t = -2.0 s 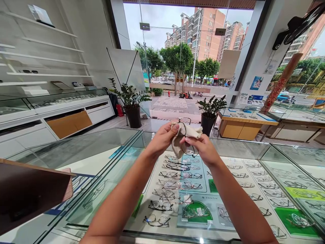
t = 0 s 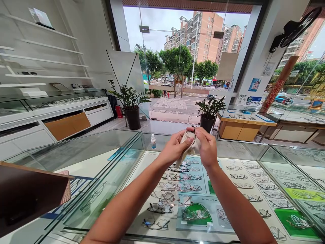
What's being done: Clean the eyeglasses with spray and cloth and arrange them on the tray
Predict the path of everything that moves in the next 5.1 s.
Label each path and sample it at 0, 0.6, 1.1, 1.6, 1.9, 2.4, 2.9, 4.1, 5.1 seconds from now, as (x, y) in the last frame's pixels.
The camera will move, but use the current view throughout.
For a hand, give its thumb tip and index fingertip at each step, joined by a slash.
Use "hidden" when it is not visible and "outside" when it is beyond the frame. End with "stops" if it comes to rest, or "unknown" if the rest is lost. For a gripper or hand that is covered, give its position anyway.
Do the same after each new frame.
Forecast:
thin black round-rimmed eyeglasses: (193, 129) (194, 127) (193, 128) (195, 131) (197, 129) (193, 132) (193, 136) (191, 125) (190, 128)
beige cleaning cloth: (188, 144) (188, 143) (188, 143) (179, 145) (163, 143) (131, 172) stops
left hand: (196, 138)/(196, 136) (197, 139)/(195, 136) (195, 136)/(193, 134) (184, 126)/(182, 137) (170, 130)/(168, 135) (160, 133)/(156, 126) (190, 144)/(185, 126) (183, 132)/(176, 119) (184, 134)/(174, 122)
right hand: (195, 130)/(187, 130) (194, 131)/(186, 129) (194, 131)/(187, 128) (203, 126)/(196, 127) (205, 127)/(199, 130) (198, 131)/(195, 139) (198, 135)/(198, 146) (201, 132)/(210, 120) (200, 132)/(207, 121)

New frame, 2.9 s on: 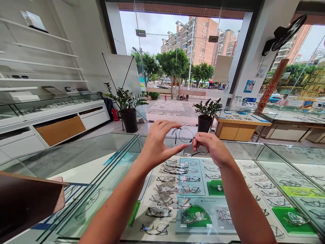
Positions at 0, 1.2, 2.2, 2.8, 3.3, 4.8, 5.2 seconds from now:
thin black round-rimmed eyeglasses: (190, 138) (188, 127) (187, 130) (188, 130) (189, 129) (189, 131) (186, 125)
left hand: (187, 145)/(182, 128) (180, 134)/(173, 121) (182, 136)/(171, 124) (181, 135)/(173, 125) (182, 135)/(176, 125) (185, 136)/(175, 126) (178, 130)/(170, 118)
right hand: (195, 137)/(195, 147) (198, 134)/(206, 122) (197, 133)/(203, 123) (197, 133)/(203, 124) (198, 133)/(205, 124) (198, 134)/(200, 125) (203, 131)/(205, 122)

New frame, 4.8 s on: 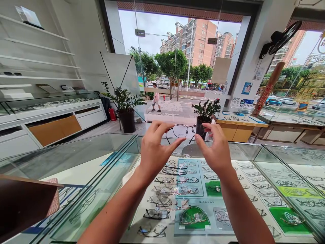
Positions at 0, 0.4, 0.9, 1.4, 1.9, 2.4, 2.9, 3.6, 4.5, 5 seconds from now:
thin black round-rimmed eyeglasses: (189, 132) (187, 126) (191, 126) (192, 127) (194, 128) (193, 139) (193, 138) (187, 135) (181, 160) (180, 160)
left hand: (185, 137)/(175, 127) (178, 131)/(171, 119) (179, 131)/(171, 118) (181, 134)/(174, 119) (181, 135)/(176, 121) (186, 146)/(185, 131) (183, 146)/(181, 123) (188, 135)/(185, 140) (179, 159)/(178, 160) (183, 158)/(183, 158)
right hand: (198, 135)/(200, 126) (203, 132)/(205, 123) (207, 128)/(204, 124) (208, 129)/(201, 127) (208, 131)/(201, 129) (194, 140)/(194, 143) (192, 140)/(190, 143) (187, 140)/(184, 137) (191, 136)/(208, 154) (190, 136)/(206, 154)

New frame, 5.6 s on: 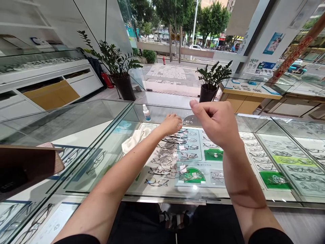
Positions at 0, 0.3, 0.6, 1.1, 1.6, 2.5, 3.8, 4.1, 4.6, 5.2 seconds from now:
small white spray bottle with blue label: (147, 113) (147, 113) (147, 113) (147, 113) (147, 113) (147, 113) (147, 113) (146, 113) (144, 112) (159, 101)
left hand: (183, 124)/(185, 123) (180, 110)/(183, 110) (187, 107)/(191, 104) (191, 103)/(187, 107) (185, 97)/(181, 103) (182, 97)/(177, 102) (187, 101)/(185, 104) (164, 88)/(170, 94) (151, 108)/(144, 105) (158, 88)/(164, 100)
right hand: (190, 101)/(210, 125) (188, 106)/(197, 121) (189, 104)/(192, 111) (187, 102)/(190, 109) (192, 100)/(191, 107) (191, 103)/(183, 94) (182, 107)/(178, 106) (190, 102)/(186, 105) (193, 101)/(190, 105) (192, 100)/(190, 106)

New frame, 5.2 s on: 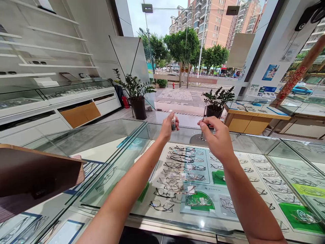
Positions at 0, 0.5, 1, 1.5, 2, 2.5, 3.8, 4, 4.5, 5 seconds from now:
thin metal-framed eyeglasses: (204, 123) (190, 132) (186, 137) (200, 124) (198, 125) (189, 134) (203, 123) (201, 123) (200, 123) (200, 128)
beige cleaning cloth: (141, 157) (141, 157) (141, 157) (141, 157) (141, 157) (141, 157) (141, 157) (141, 157) (141, 157) (148, 161)
small white spray bottle with blue label: (173, 122) (175, 128) (178, 129) (184, 135) (181, 133) (176, 130) (163, 127) (160, 129) (160, 132) (160, 133)
left hand: (173, 112)/(176, 121) (174, 114)/(178, 134) (181, 118)/(178, 135) (197, 131)/(183, 140) (190, 126)/(181, 139) (185, 121)/(179, 136) (165, 131)/(164, 127) (162, 135)/(161, 131) (163, 139)/(159, 133) (152, 153)/(149, 150)
right hand: (201, 123)/(199, 127) (189, 131)/(187, 138) (185, 137)/(184, 145) (199, 124)/(196, 130) (196, 126)/(194, 133) (188, 135)/(187, 142) (200, 122)/(197, 128) (200, 123)/(197, 129) (200, 123)/(196, 129) (199, 129)/(195, 137)

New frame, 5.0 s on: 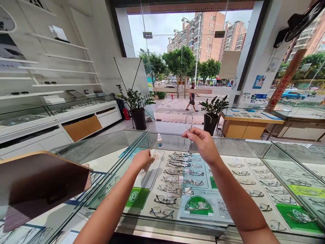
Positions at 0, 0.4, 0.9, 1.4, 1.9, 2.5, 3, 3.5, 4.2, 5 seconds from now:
thin metal-framed eyeglasses: (188, 133) (182, 144) (192, 156) (190, 159) (187, 153) (185, 155) (180, 157) (182, 156) (193, 149) (192, 148)
beige cleaning cloth: (150, 161) (142, 166) (146, 167) (154, 164) (191, 169) (179, 147) (174, 148) (176, 148) (182, 158) (183, 158)
left hand: (153, 160)/(149, 157) (148, 157)/(144, 161) (152, 159)/(148, 160) (149, 144)/(148, 146) (183, 142)/(183, 144) (183, 149)/(185, 148) (181, 149)/(182, 151) (182, 150)/(184, 151) (188, 152)/(193, 158) (191, 154)/(193, 150)
right hand: (188, 133)/(186, 139) (181, 144)/(180, 150) (190, 156)/(188, 161) (189, 157)/(187, 162) (185, 152)/(183, 158) (183, 157)/(182, 165) (179, 161)/(177, 167) (182, 159)/(181, 165) (194, 150)/(190, 152) (191, 151)/(189, 151)

